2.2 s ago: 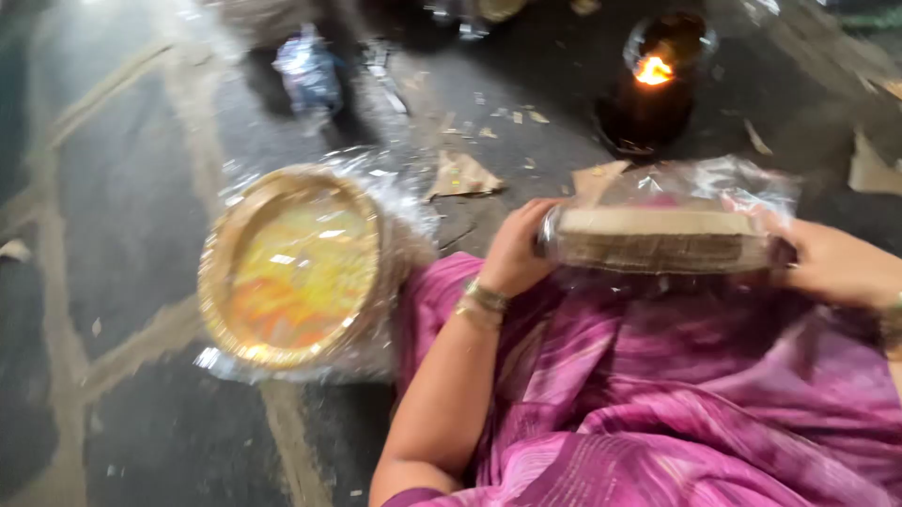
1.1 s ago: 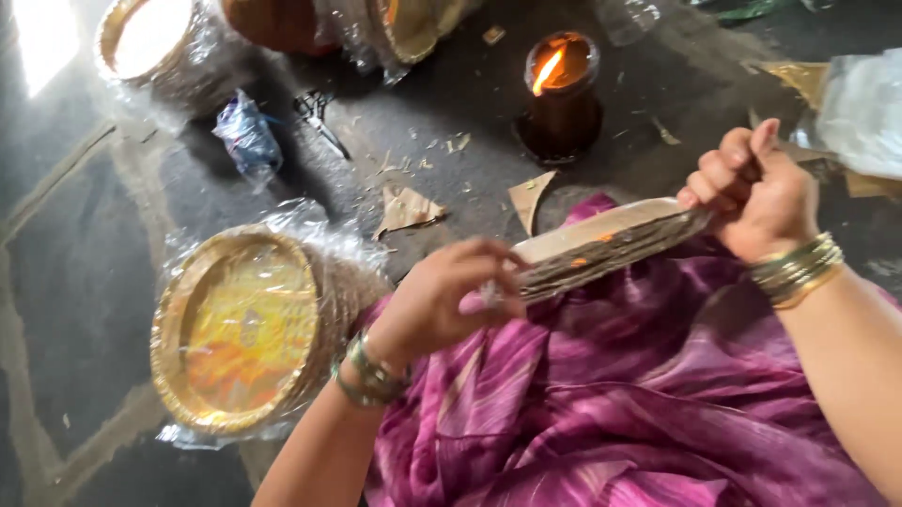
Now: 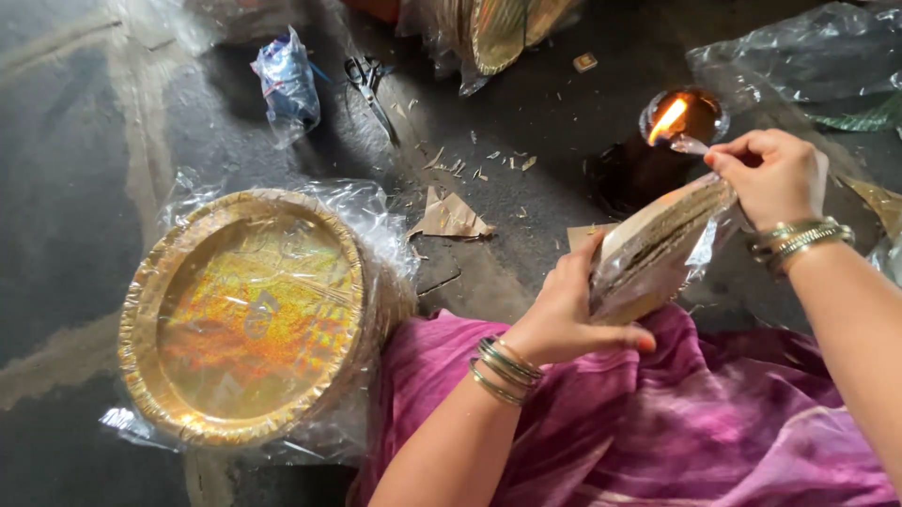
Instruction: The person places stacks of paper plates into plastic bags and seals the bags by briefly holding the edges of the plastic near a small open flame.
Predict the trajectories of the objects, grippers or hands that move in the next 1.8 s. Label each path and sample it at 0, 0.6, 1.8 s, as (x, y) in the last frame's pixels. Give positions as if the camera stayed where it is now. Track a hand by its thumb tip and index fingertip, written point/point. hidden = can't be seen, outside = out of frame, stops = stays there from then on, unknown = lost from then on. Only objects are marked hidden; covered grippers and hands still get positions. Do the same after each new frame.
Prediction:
bagged stack of gold paper plates: (660, 251) (693, 251) (647, 254)
left hand: (645, 336)/(598, 230) (622, 306)/(657, 252) (601, 269)/(580, 234)
right hand: (714, 161)/(723, 157) (763, 196)/(767, 191) (707, 153)/(708, 151)

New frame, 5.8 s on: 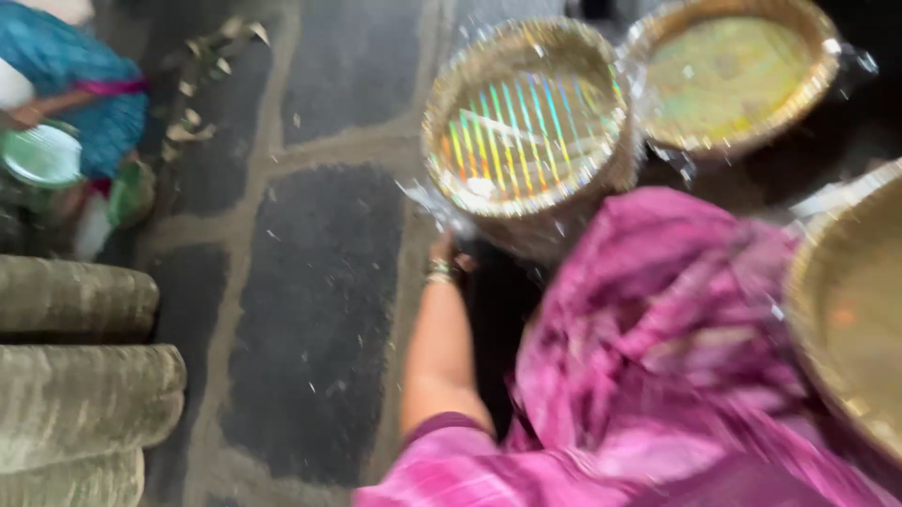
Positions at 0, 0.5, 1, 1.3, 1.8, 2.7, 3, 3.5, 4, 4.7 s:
left hand: (447, 227)/(455, 235) (474, 391)/(476, 388) (632, 304)/(605, 234) (847, 201)/outside (835, 211)/(847, 175) outside outside (868, 284)/(890, 141) outside outside

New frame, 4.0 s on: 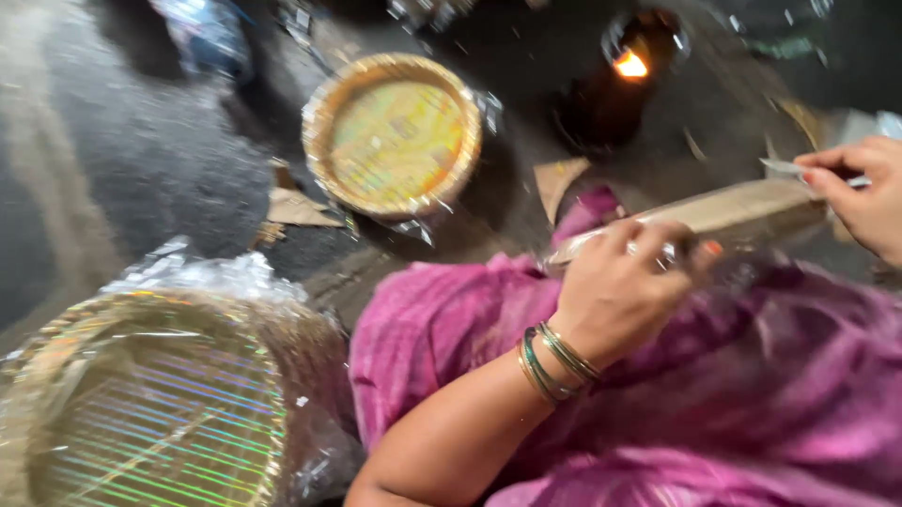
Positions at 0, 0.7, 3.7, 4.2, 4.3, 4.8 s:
bagged stack of gold paper plates: (705, 230) (671, 236) (385, 124) (383, 101) stops
bagged stack of striped gold plates: (141, 422) (141, 422) (141, 422) (147, 369) (129, 371) (481, 288)
left hand: (697, 268)/(699, 262) (661, 199)/(641, 215) (363, 159)/(351, 174) (277, 361)/(252, 349) (258, 351)/(241, 342) (352, 333)/(285, 313)
right hand: (809, 174)/(807, 166) (697, 232)/(712, 212) unknown

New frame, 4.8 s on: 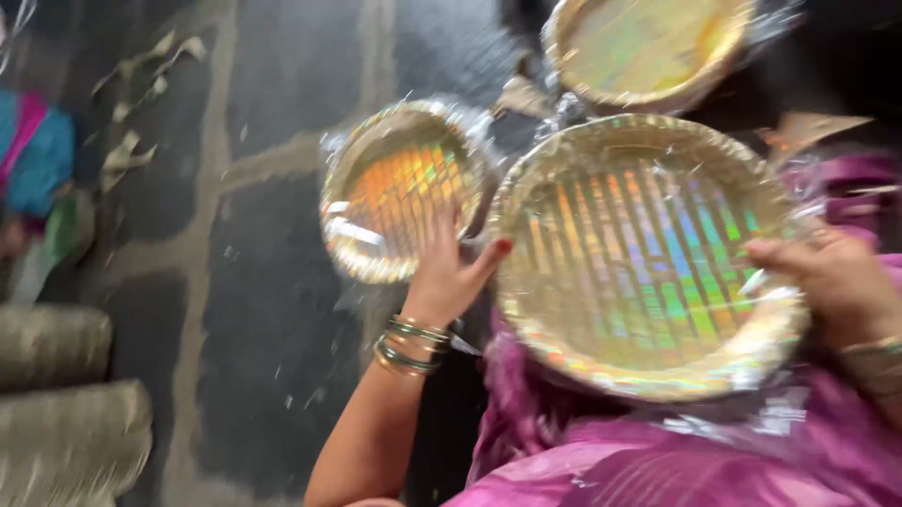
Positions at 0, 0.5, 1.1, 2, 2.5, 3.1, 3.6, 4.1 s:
bagged stack of striped gold plates: (648, 256) outside outside outside outside (889, 174) outside (871, 222)
left hand: (513, 243)/(472, 202) (752, 161)/(806, 99) (824, 230)/(840, 131) outside (884, 190)/(872, 182) (803, 209)/(828, 89) (894, 353)/(892, 347) outside
right hand: (787, 249)/(780, 221) outside outside outside outside outside outside outside

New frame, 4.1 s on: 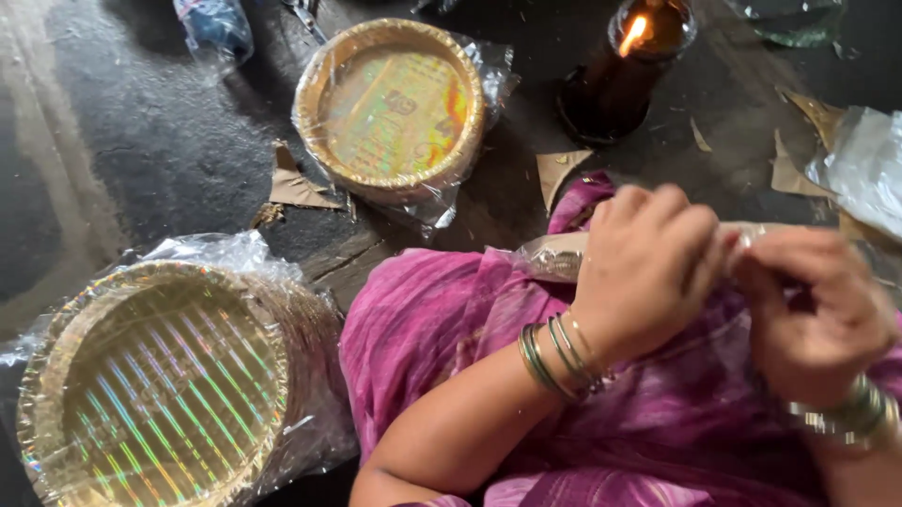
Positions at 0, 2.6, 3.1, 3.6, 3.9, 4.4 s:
bagged stack of striped gold plates: (662, 256) (406, 125) (416, 112) stops
bagged stack of striped gold plates: (152, 392) (152, 392) (199, 296) (459, 257) (673, 225) (644, 235)
left hand: (729, 256)/(704, 246) (388, 164)/(380, 157) (263, 339)/(256, 338) (394, 361)/(333, 324) (562, 278)/(527, 196) (575, 238)/(579, 184)

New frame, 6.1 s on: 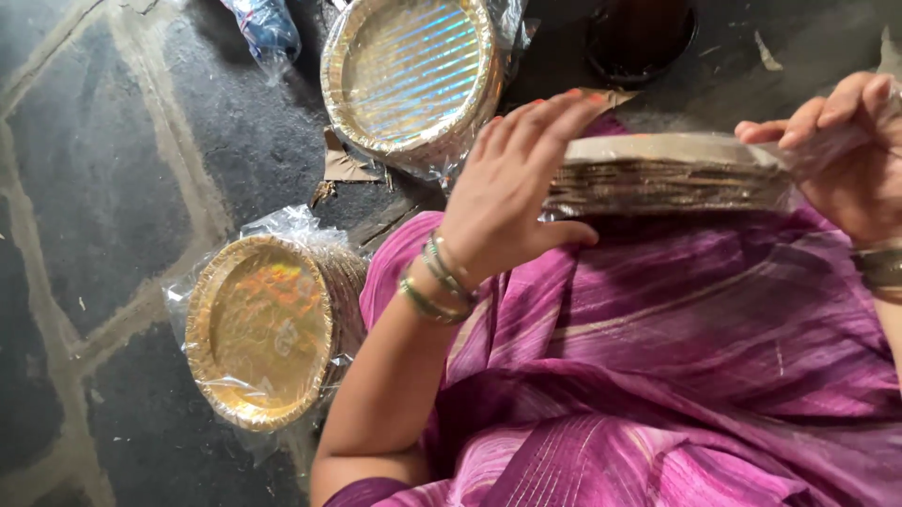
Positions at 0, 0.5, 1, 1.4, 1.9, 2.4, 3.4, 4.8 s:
bagged stack of striped gold plates: (662, 173) (660, 162) (671, 174) (675, 177) (679, 178) (681, 179) (674, 182) (698, 215)
left hand: (598, 242)/(593, 110) (582, 202)/(596, 191) (589, 210)/(594, 192) (592, 218)/(591, 199) (594, 219)/(594, 193) (594, 220)/(595, 180) (593, 223)/(595, 176) (812, 111)/(841, 55)
right hand: (887, 87)/(838, 141) (859, 155)/(838, 145) (803, 167)/(782, 163) (815, 186)/(797, 171) (816, 178)/(796, 170) (829, 200)/(814, 169) (821, 198)/(811, 169) outside/(850, 18)

